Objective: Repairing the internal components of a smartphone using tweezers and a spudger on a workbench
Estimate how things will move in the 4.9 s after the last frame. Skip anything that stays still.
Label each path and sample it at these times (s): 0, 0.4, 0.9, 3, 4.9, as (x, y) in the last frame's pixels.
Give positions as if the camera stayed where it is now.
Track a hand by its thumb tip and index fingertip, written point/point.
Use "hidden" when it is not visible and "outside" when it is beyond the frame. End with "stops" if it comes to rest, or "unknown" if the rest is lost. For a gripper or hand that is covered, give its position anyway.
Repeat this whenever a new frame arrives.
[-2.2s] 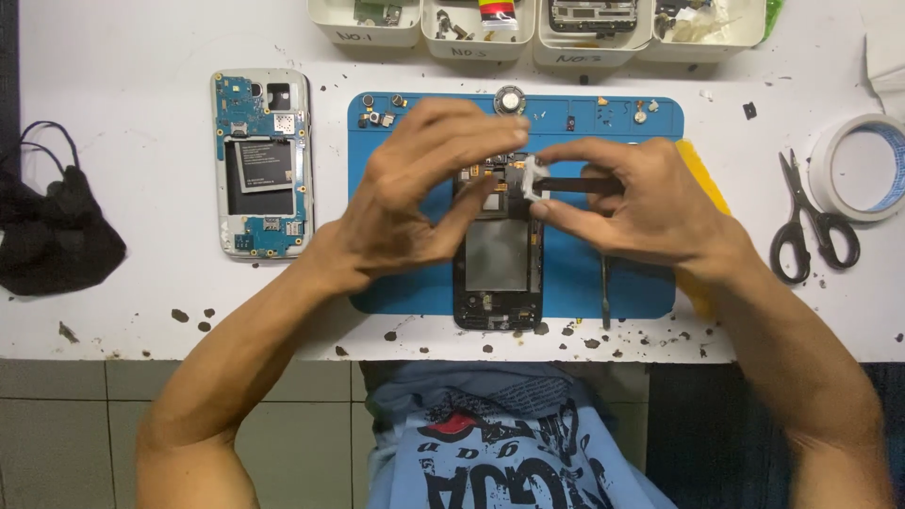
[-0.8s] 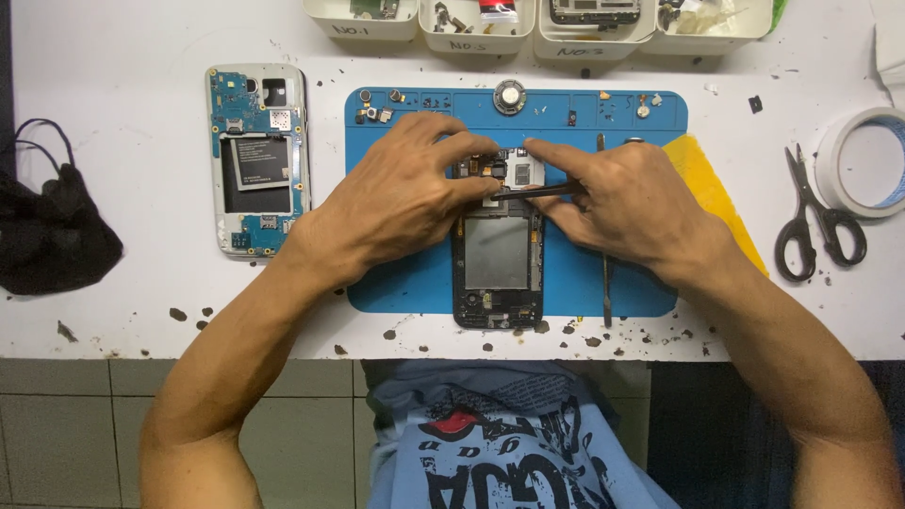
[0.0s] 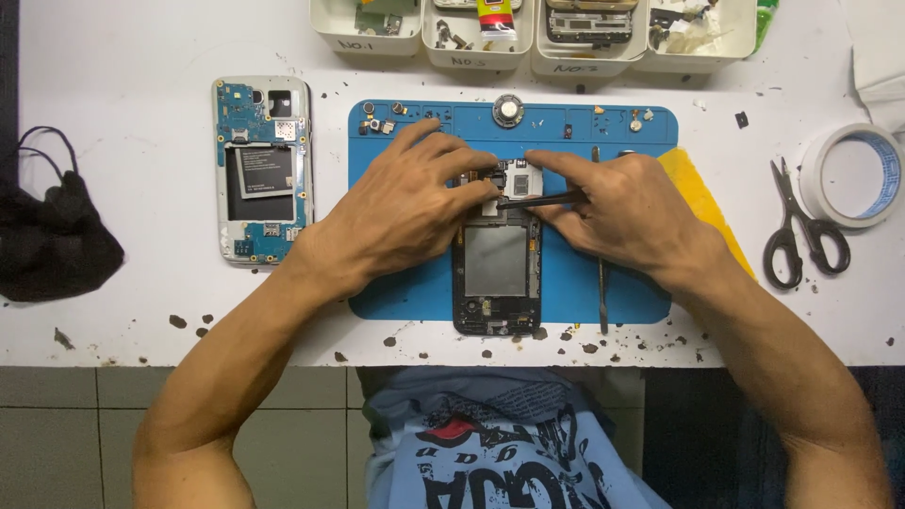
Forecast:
white plastic speaker module: (520, 181) (520, 181) (521, 180) (559, 164) (558, 169)
black tweezers: (546, 199) (542, 201) (545, 199) (596, 208) (599, 219)
right hand: (536, 209)/(527, 156) (541, 206)/(525, 155) (531, 213)/(526, 152) (560, 193)/(572, 139) (557, 200)/(575, 141)

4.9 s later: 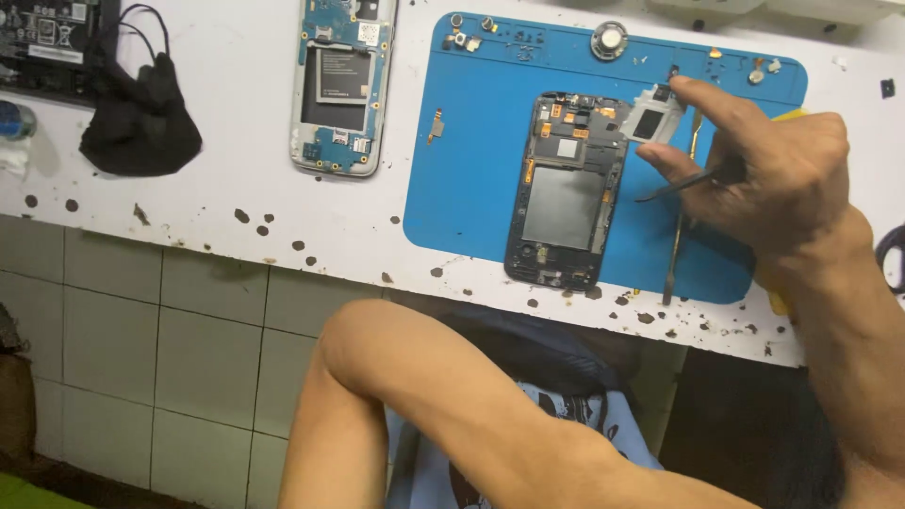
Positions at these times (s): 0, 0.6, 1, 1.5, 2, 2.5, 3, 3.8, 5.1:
small flex cable piece: (436, 126) (438, 126) (440, 132) (447, 100) (448, 99) (445, 100) (479, 85) (562, 99) (560, 97)
left hand: outside (429, 132)/(445, 102) (427, 130)/(429, 128) (438, 108)/(437, 96) (438, 106)/(440, 93) (433, 113)/(449, 79) (472, 76)/(492, 69) (560, 91)/(561, 100) (555, 100)/(564, 85)

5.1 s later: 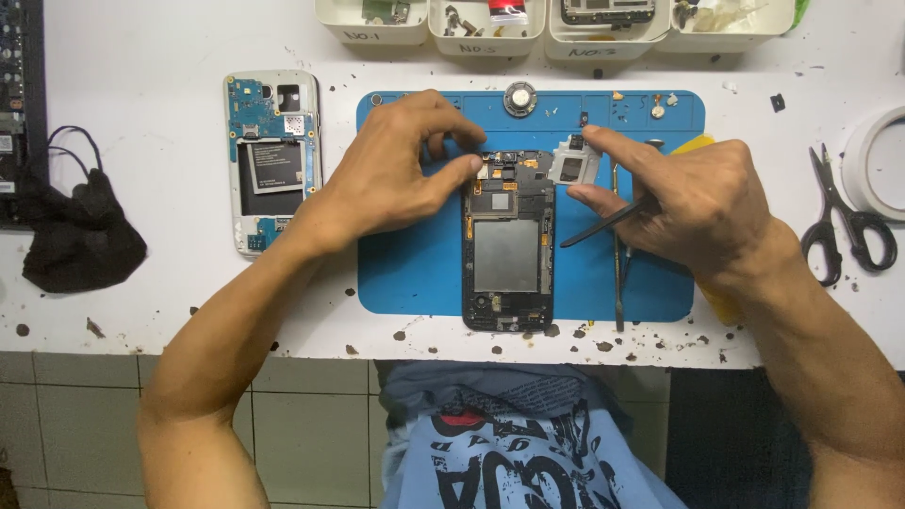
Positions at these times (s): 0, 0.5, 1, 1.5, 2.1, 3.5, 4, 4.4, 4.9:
white plastic speaker module: (573, 164) (574, 162) (625, 111) (624, 110) (619, 114) (559, 174) (562, 182) (575, 169) (575, 170)
black tweezers: (605, 222) (608, 219) (664, 171) (664, 171) (654, 174) (615, 224) (647, 180) (670, 156) (649, 175)
small flex cable piece: (482, 156) (480, 155) (369, 121) (367, 113) (362, 117) stops
left hand: (477, 162)/(484, 146) (474, 152)/(474, 157) (368, 106)/(362, 68) (354, 91)/(358, 70) (348, 96)/(358, 75) (568, 187)/(563, 153) (561, 191)/(577, 173) (532, 140)/(529, 159) (554, 177)/(582, 153)
right hand: (574, 190)/(590, 134) (574, 192)/(591, 133) (618, 143)/(653, 84) (614, 145)/(648, 81) (610, 149)/(643, 87) (566, 209)/(587, 144) (581, 187)/(581, 182) (599, 164)/(594, 167) (577, 190)/(583, 180)

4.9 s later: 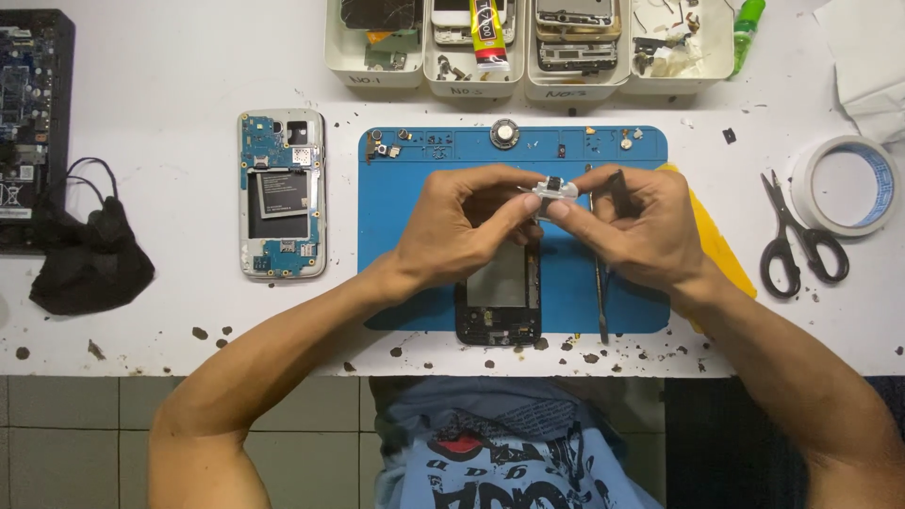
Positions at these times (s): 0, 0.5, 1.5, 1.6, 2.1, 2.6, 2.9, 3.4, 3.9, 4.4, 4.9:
white plastic speaker module: (553, 191) (548, 191) (551, 193) (549, 193) (550, 194) (537, 212) (546, 206) (545, 210) (519, 174) (524, 177) (524, 184)
black tweezers: (618, 195) (617, 193) (615, 198) (623, 197) (634, 193) (617, 204) (618, 202) (610, 213) (761, 99) (767, 113) (673, 194)
left hand: (535, 196)/(558, 175) (531, 190)/(549, 173) (535, 191)/(556, 172) (528, 187)/(549, 166) (528, 198)/(542, 167) (520, 188)/(537, 177) (532, 201)/(553, 181) (528, 199)/(550, 183) (523, 180)/(528, 151) (517, 171)/(533, 151) (514, 179)/(526, 146)
right hand: (557, 209)/(562, 200) (573, 180)/(559, 194) (572, 199)/(556, 219) (570, 201)/(556, 199) (567, 196)/(568, 197) (557, 232)/(556, 212) (554, 213)/(565, 216) (548, 220)/(560, 227) (710, 93)/(662, 130) (714, 113)/(650, 152) (565, 215)/(567, 167)

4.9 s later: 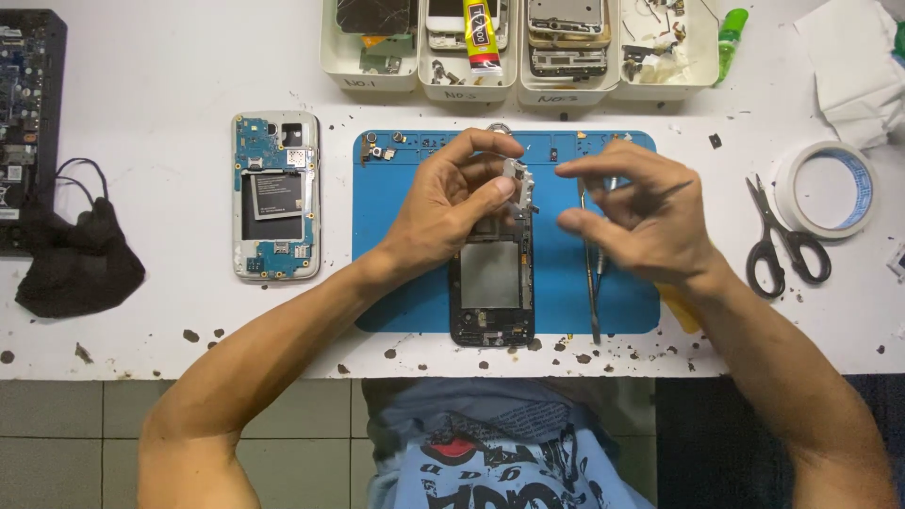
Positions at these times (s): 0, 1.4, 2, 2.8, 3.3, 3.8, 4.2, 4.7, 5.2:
white plastic speaker module: (518, 187) (656, 135) (642, 147) (651, 155) (639, 151) stops
black tweezers: (662, 197) (705, 137) (689, 145) (686, 146) (682, 136) (721, 139) (617, 201) (670, 240) (717, 278)
yellow cloth: (679, 300) (679, 300) (679, 300) (679, 300) (679, 300) (679, 300) (679, 300) (679, 300) (676, 257)
left hand: (508, 182)/(520, 150) (428, 189)/(433, 175) (427, 186)/(433, 175) (425, 182)/(430, 173) (422, 180)/(430, 172) (424, 184)/(430, 173) (423, 187)/(435, 181) (433, 186)/(430, 185) (438, 202)/(441, 194)
right hand: (558, 218)/(560, 171) (653, 171)/(657, 116) (647, 177)/(647, 126) (647, 180)/(649, 135) (641, 184)/(655, 115) (666, 170)/(684, 129) (602, 224)/(622, 237) (659, 253)/(665, 228) (690, 282)/(703, 244)

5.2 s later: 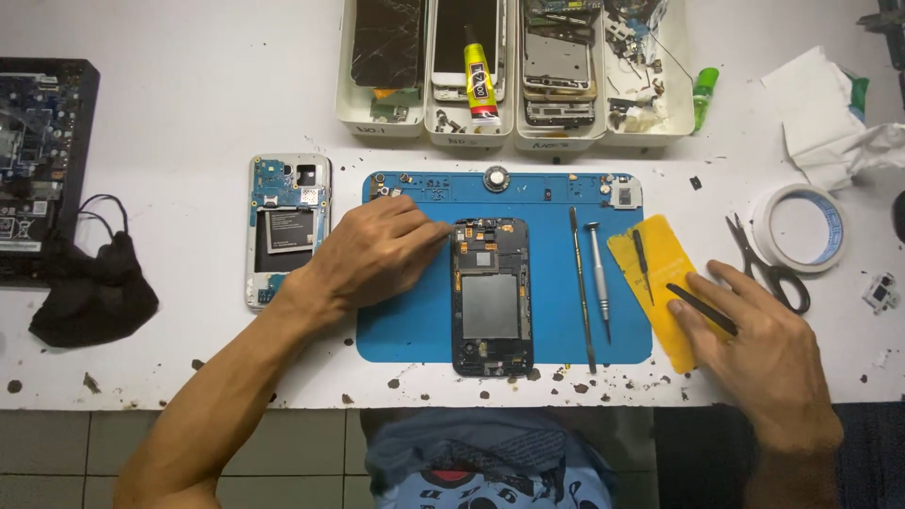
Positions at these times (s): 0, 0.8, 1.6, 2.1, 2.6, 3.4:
black tweezers: (704, 310) (600, 309) (645, 302) (617, 224) (600, 192) (590, 202)
yellow cloth: (665, 290) (672, 326) stops
thin metal spudger: (583, 288) (577, 278) (599, 283) (601, 293) stops
left hand: (442, 238)/(445, 230) (443, 237)/(447, 239) (439, 240)/(441, 230) (425, 249)/(448, 245) (436, 246)/(450, 242) (482, 278)/(509, 211)
right hand: (679, 313)/(690, 277) (578, 308)/(600, 300) (612, 303)/(634, 286) (595, 257)/(581, 240) (578, 202)/(565, 210) (564, 228)/(559, 205)

